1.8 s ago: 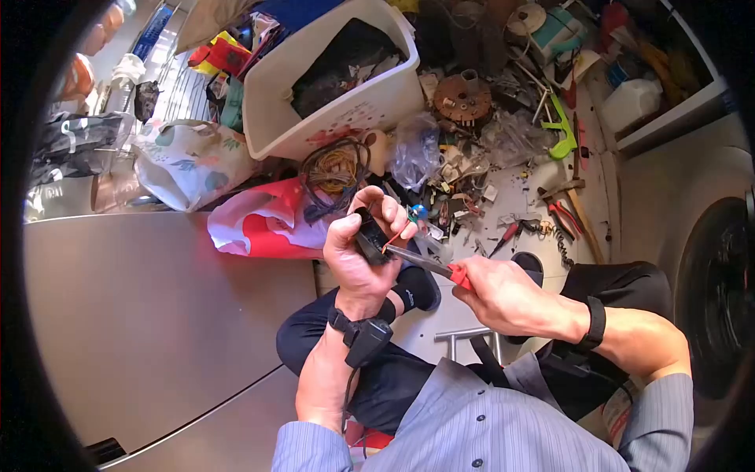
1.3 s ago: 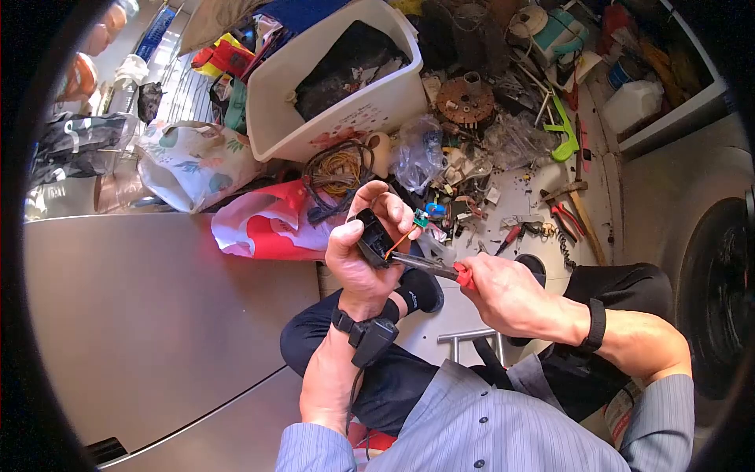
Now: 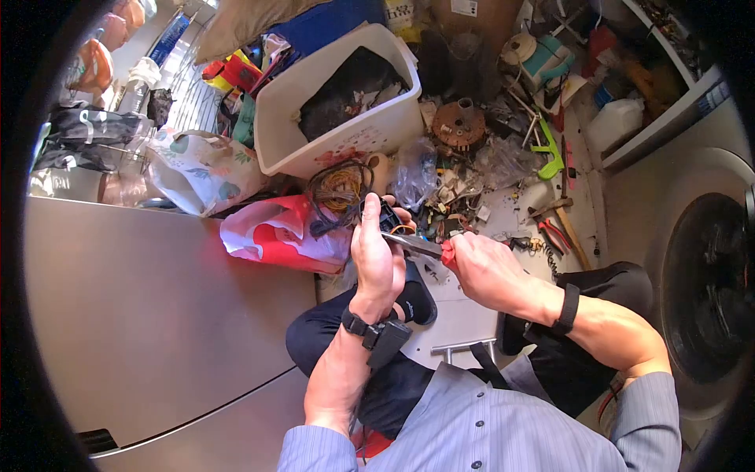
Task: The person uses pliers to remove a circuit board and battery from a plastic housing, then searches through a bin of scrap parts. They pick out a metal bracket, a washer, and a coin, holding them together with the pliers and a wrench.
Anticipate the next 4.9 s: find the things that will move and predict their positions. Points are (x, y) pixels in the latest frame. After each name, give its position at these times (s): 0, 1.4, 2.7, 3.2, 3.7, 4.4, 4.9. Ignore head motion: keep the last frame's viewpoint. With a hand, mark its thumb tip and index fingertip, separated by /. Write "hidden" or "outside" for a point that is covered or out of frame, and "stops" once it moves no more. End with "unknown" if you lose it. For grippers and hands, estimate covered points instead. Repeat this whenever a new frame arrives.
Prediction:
red-handled long-nose pliers: (439, 251) (456, 241) (463, 264) (464, 256) (459, 264) (467, 257) (468, 238)
blue cylindrical battery: hidden (391, 257) (389, 252) (390, 244) (391, 242) (415, 254) (429, 270)
small green circuit board with wires: hidden hidden (407, 233) (400, 221) (387, 215) (425, 234) (449, 255)
left hand: (368, 198)/(388, 198) (384, 239)/(394, 246) (386, 249)/(402, 238) (379, 233)/(401, 236) (376, 232)/(399, 228) (424, 264)/(422, 247) (438, 278)/(439, 256)
right hand: (455, 260)/(460, 251) (460, 262)/(476, 271) (472, 283)/(476, 274) (465, 279)/(467, 285) (463, 281)/(460, 288) (469, 274)/(469, 281) (460, 254)/(461, 267)

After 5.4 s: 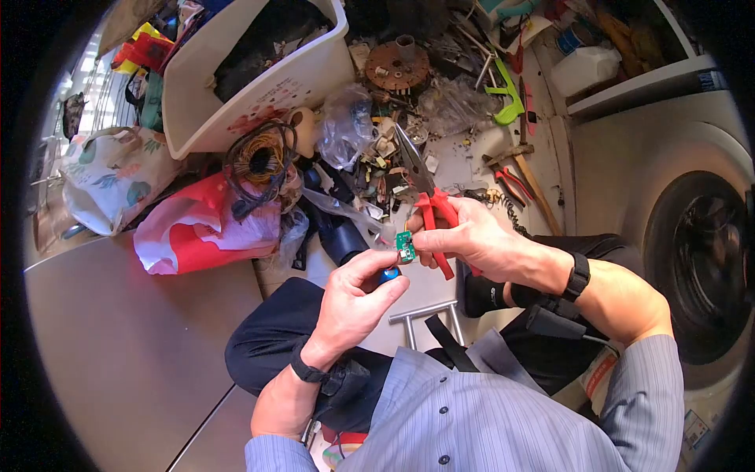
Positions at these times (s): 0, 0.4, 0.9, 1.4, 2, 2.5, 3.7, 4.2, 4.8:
red-handled long-nose pliers: (431, 198) (429, 197) (417, 220) (415, 224) (411, 234) (430, 199) (429, 203) (426, 203) (429, 197)
blue cylindrical battery: (389, 274) (394, 279) (374, 285) (373, 280) (381, 274) (388, 269) hidden (373, 281) (375, 286)
small green circuit board with wires: (405, 247) (412, 254) (405, 257) (406, 261) (405, 265) (414, 246) (407, 252) (401, 257) (402, 261)
left hand: (405, 284)/(405, 259) (407, 284)/(405, 261) (406, 274)/(405, 258) (406, 275)/(408, 262) (407, 276)/(408, 267) (377, 253)/(391, 248) (393, 266)/(389, 268) stops
right hand: (419, 240)/(416, 239) (418, 249)/(420, 234) (409, 270)/(407, 244) (406, 271)/(414, 253) (408, 278)/(411, 266) (422, 240)/(426, 238) (416, 245)/(421, 241) (418, 240)/(413, 234) (420, 241)/(413, 230)

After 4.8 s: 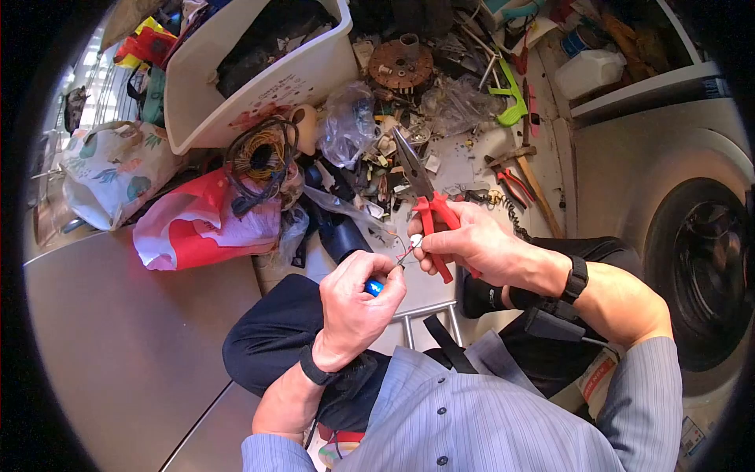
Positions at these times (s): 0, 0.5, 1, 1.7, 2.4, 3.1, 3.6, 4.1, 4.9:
red-handled long-nose pliers: (429, 198) (431, 195) (441, 180) (437, 199) (557, 90) (579, 44) (597, 61) (634, 86) (615, 79)
blue cylindrical battery: (374, 287) (382, 286) (384, 262) hidden hidden hidden hidden hidden hidden
small green circuit board with wires: (401, 262) (400, 262) (409, 247) (391, 247) hidden hidden hidden hidden hidden
crumpled clear plastic bag: (458, 106) (458, 106) (458, 106) (458, 106) (458, 106) (458, 106) (458, 106) (458, 106) (474, 112)
left hand: (396, 271)/(390, 270) (385, 255)/(393, 262) (373, 256)/(388, 246) (385, 251)/(388, 255) (329, 164)/(334, 167) (309, 155)/(308, 151) (297, 132)/(292, 127) (441, 172)/(438, 169) (466, 126)/(465, 123)
right hand: (420, 243)/(413, 231) (421, 239)/(418, 229) (430, 222)/(428, 213) (437, 233)/(436, 232) (541, 113)/(526, 109) (559, 56)/(542, 51) (566, 76)/(546, 56) (630, 95)/(609, 81) (607, 89)/(593, 89)

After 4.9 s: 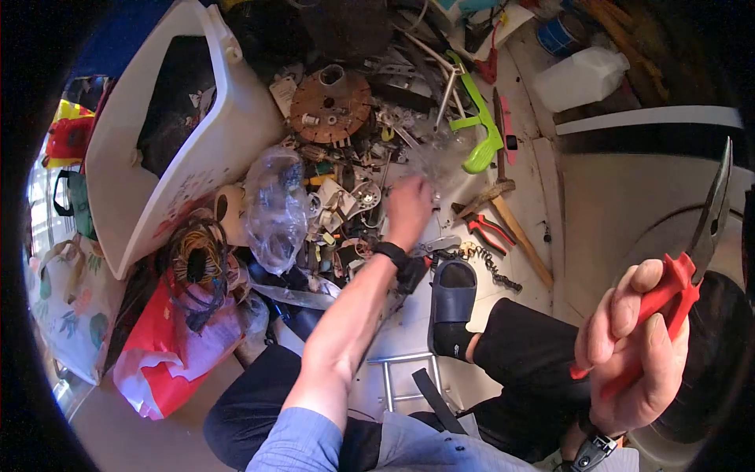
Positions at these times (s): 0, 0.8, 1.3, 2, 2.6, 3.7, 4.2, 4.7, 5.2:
red-handled long-nose pliers: (687, 274) (685, 275) (693, 269) (691, 267) (684, 270) (435, 386) (406, 383) (408, 380) (409, 387)
small round metal washer: hidden hidden hidden hidden hidden (378, 428) (362, 430) stops
small silver metal ring: hidden hidden hidden hidden hidden (388, 429) (370, 426) (373, 427) (376, 431)
left hand: (423, 184)/(422, 178) (364, 188)/(365, 186) (357, 173)/(356, 175) (357, 178)/(359, 170) (348, 182)/(345, 177) (367, 443)/(375, 411) (340, 440)/(359, 408) (342, 437)/(362, 413) (349, 431)/(364, 419)
right hand: (665, 313)/(638, 257) (658, 329)/(633, 263) (674, 311)/(648, 264) (678, 304)/(652, 281) (662, 301)/(634, 262) (395, 441)/(385, 398) (376, 440)/(366, 388) (384, 435)/(369, 390) (389, 434)/(372, 399)

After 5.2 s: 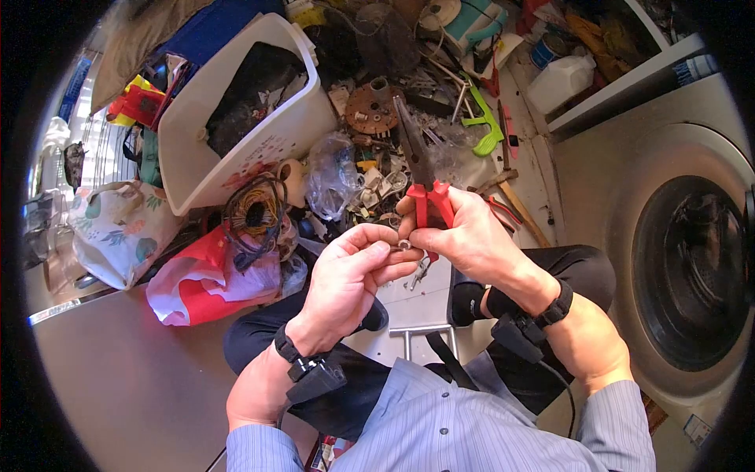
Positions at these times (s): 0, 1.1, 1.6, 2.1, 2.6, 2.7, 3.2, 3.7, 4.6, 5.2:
red-handled long-nose pliers: (427, 189) (454, 163) (529, 102) (551, 105) (546, 114) (548, 115) (544, 119) (540, 117) (480, 155) (433, 171)
small round metal washer: (393, 248) (393, 243) hidden hidden hidden hidden hidden hidden hidden (385, 268)
left hand: (384, 243)/(396, 235) (392, 246)/(393, 223) (365, 245)/(367, 237) (414, 272)/(416, 269) (433, 240)/(428, 240) (434, 236)/(426, 235) (434, 235)/(428, 234) (433, 238)/(429, 238) (435, 238)/(439, 225) (362, 234)/(403, 237)
right hand: (413, 237)/(404, 212) (433, 201)/(429, 183) (499, 129)/(492, 113) (524, 125)/(515, 110) (522, 134)/(517, 125) (524, 135)/(518, 126) (521, 137)/(515, 130) (518, 134)/(512, 128) (467, 184)/(466, 188) (420, 199)/(423, 203)

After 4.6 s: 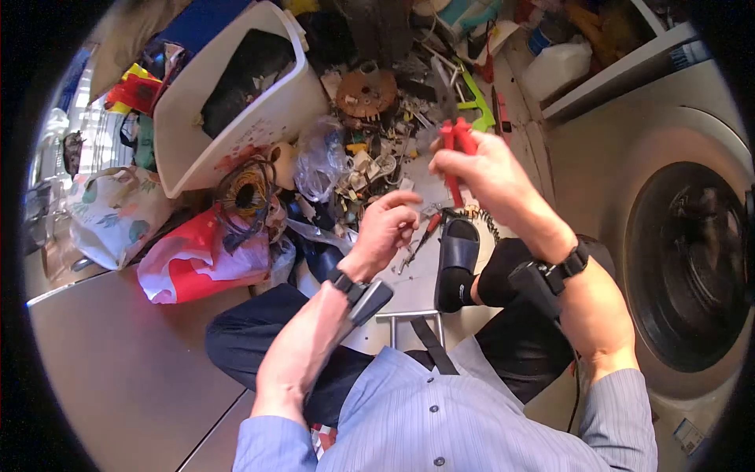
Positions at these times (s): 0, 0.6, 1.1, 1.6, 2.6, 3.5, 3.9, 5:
red-handled long-nose pliers: (455, 130) (406, 146) (387, 127) (483, 59) (517, 75) (493, 96) (485, 90) (406, 146)
thin bent metal bracket: hidden hidden hidden (404, 242) (404, 242) (404, 242) (398, 239) (384, 201)
left hand: (414, 216)/(419, 204) (333, 207)/(375, 211) (313, 225)/(338, 230) (370, 255)/(374, 252) (402, 256)/(404, 257) (403, 269)/(395, 270) (401, 249)/(397, 251) (389, 212)/(397, 219)
right hand: (441, 158)/(442, 163) (393, 173)/(397, 178) (376, 158)/(384, 164) (458, 72)/(455, 72) (497, 84)/(488, 85) (484, 94)/(481, 100) (470, 100)/(465, 102) (399, 182)/(415, 186)

